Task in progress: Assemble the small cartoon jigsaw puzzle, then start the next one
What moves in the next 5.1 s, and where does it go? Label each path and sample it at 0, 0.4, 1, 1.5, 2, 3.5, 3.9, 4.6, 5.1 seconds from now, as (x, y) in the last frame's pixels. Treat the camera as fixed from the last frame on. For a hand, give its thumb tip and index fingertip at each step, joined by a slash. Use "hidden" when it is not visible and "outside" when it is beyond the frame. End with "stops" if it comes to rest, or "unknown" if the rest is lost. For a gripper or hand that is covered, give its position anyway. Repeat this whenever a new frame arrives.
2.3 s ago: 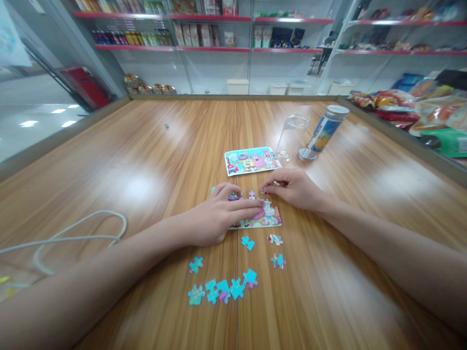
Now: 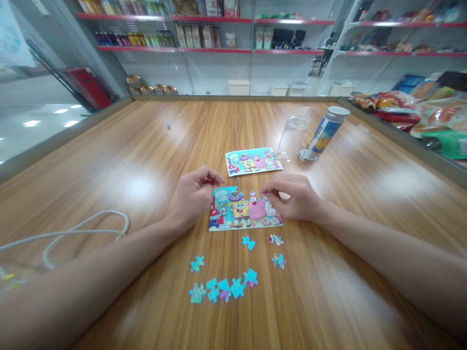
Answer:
multicolored jigsaw piece: (276, 239) hidden hidden hidden (271, 242) (278, 212) (286, 196) (278, 191) (279, 191)
left hand: (209, 189)/(219, 187) (218, 211)/(221, 221) stops
right hand: (269, 193)/(263, 196) (258, 237)/(249, 239) (257, 242)/(256, 240) (282, 263)/(292, 259) (277, 246)/(293, 246) (290, 214)/(299, 221) (289, 189)/(296, 194) (290, 186)/(290, 190) (283, 195)/(281, 193)

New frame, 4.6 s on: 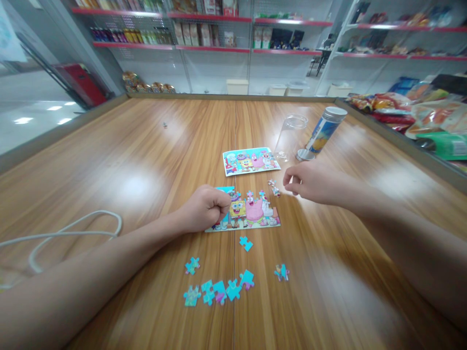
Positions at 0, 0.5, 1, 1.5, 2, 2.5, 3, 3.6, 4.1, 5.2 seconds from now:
multicolored jigsaw piece: (276, 191) (276, 191) (280, 195) (278, 197) (277, 195) (272, 194) (270, 194) stops
left hand: (213, 213)/(216, 223) (214, 213)/(216, 222) (213, 214)/(216, 223) (214, 213)/(216, 223) (214, 213)/(216, 223) (213, 213)/(216, 223) (213, 213)/(217, 223) (214, 213)/(216, 224) (222, 205)/(233, 217) (239, 221)/(262, 215)
right hand: (288, 186)/(287, 190) (280, 195)/(278, 193) (288, 191)/(284, 191) (279, 202)/(284, 198) (277, 200)/(281, 195) (269, 192)/(271, 190) (267, 191)/(267, 190) (268, 191)/(265, 189) (270, 194)/(265, 190) (269, 201)/(269, 199)

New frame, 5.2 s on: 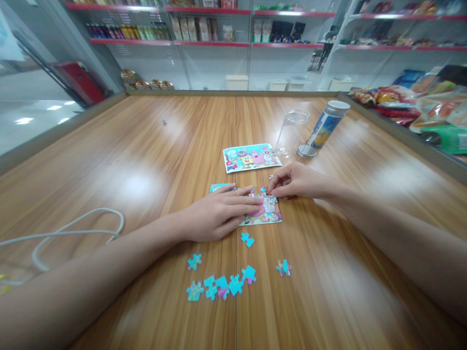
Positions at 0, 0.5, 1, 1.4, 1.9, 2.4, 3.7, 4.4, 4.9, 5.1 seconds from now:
turquoise jigsaw piece with pink marks: (284, 267) (284, 267) (284, 267) (284, 267) (279, 276) (266, 209) (256, 191) stops
left hand: (240, 218)/(264, 212) (240, 218)/(263, 212) (241, 218)/(263, 213) (241, 218)/(263, 213) (241, 218)/(263, 213) (240, 219)/(263, 213) (232, 203)/(245, 205) (219, 190)/(235, 192) (240, 215)/(262, 210) (239, 215)/(261, 210)
right hand: (270, 197)/(270, 195) (271, 198)/(269, 194) (273, 197)/(278, 192) (279, 193)/(278, 192) (287, 271)/(283, 275) (274, 220)/(275, 217) (259, 191)/(259, 191) (260, 189)/(256, 186) (259, 192)/(253, 189) (260, 192)/(254, 190)

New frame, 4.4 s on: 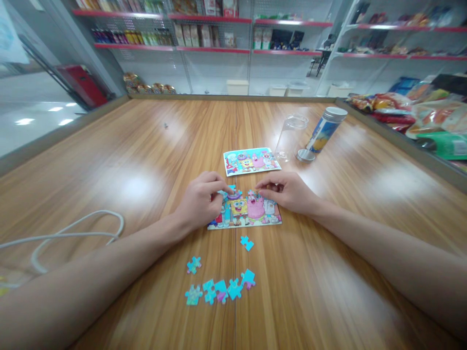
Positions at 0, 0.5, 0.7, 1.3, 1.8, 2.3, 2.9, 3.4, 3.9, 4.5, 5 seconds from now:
turquoise jigsaw piece with pink marks: (253, 192) (252, 193) (252, 193) (256, 192) (252, 190) (250, 194) (246, 197) stops
left hand: (219, 193)/(235, 195) (240, 219)/(261, 213) (238, 219)/(261, 213) (237, 217)/(261, 213) (229, 206)/(251, 209) (229, 206)/(250, 208) (229, 205)/(246, 211) (229, 205)/(247, 208) (227, 206)/(251, 202) stops
right hand: (259, 193)/(255, 190) (258, 195)/(253, 193) (259, 195)/(253, 193) (261, 191)/(257, 189) (260, 189)/(253, 186) (260, 192)/(248, 193) (250, 196)/(246, 197) (251, 195)/(250, 191) (252, 195)/(255, 193) (256, 195)/(255, 195) (257, 196)/(258, 194)

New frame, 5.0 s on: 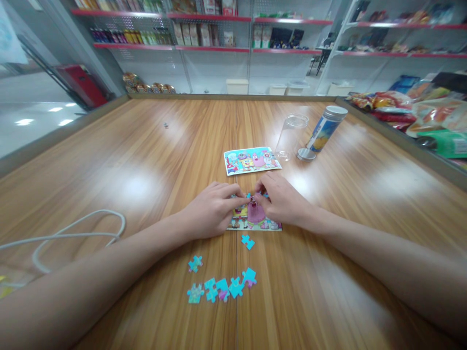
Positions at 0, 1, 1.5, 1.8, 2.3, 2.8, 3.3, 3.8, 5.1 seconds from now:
plain turquoise jigsaw piece: (248, 242) (248, 242) (248, 242) (248, 242) (248, 242) (246, 250) (244, 251) (264, 179) (266, 179)
left hand: (230, 208)/(251, 203) (233, 209)/(250, 208) (233, 209)/(249, 209) (232, 209)/(251, 207) (233, 209)/(250, 207) (237, 209)/(251, 205) (236, 209)/(251, 206) (236, 211)/(256, 205) (239, 223)/(265, 222)
right hand: (258, 196)/(259, 194) (256, 194)/(252, 194) (256, 190)/(252, 189) (260, 191)/(256, 196) (253, 238)/(248, 235) (246, 257)/(247, 252) (241, 262)/(244, 255) (262, 180)/(258, 177) (266, 177)/(262, 177)

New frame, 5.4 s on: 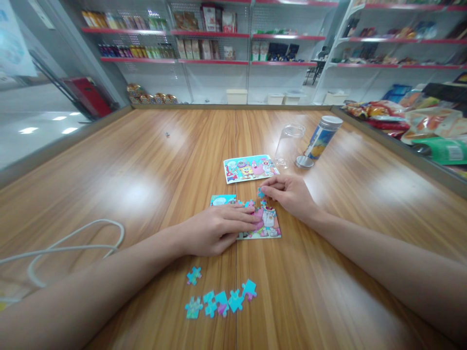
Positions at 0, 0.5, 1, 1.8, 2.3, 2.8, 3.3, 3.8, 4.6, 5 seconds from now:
plain turquoise jigsaw piece: (261, 193) (259, 195) (251, 203) stops
turquoise jigsaw piece with pink tab: (249, 288) (249, 288) (249, 288) (249, 288) (249, 288) (250, 278) (229, 261) (234, 269) (262, 198) (261, 206)
left hand: (238, 233)/(265, 231) (237, 236)/(263, 238) (243, 242)/(267, 242) (241, 239)/(268, 243) (217, 207)/(229, 216) (219, 217)/(235, 228) stops
right hand: (259, 189)/(261, 189) (258, 191)/(256, 188) (253, 196)/(250, 195) (255, 198)/(247, 201) (255, 223)/(249, 223) (251, 291)/(254, 276) (252, 263)/(239, 259) (240, 269)/(233, 264) (262, 195)/(267, 198) (261, 202)/(265, 204)

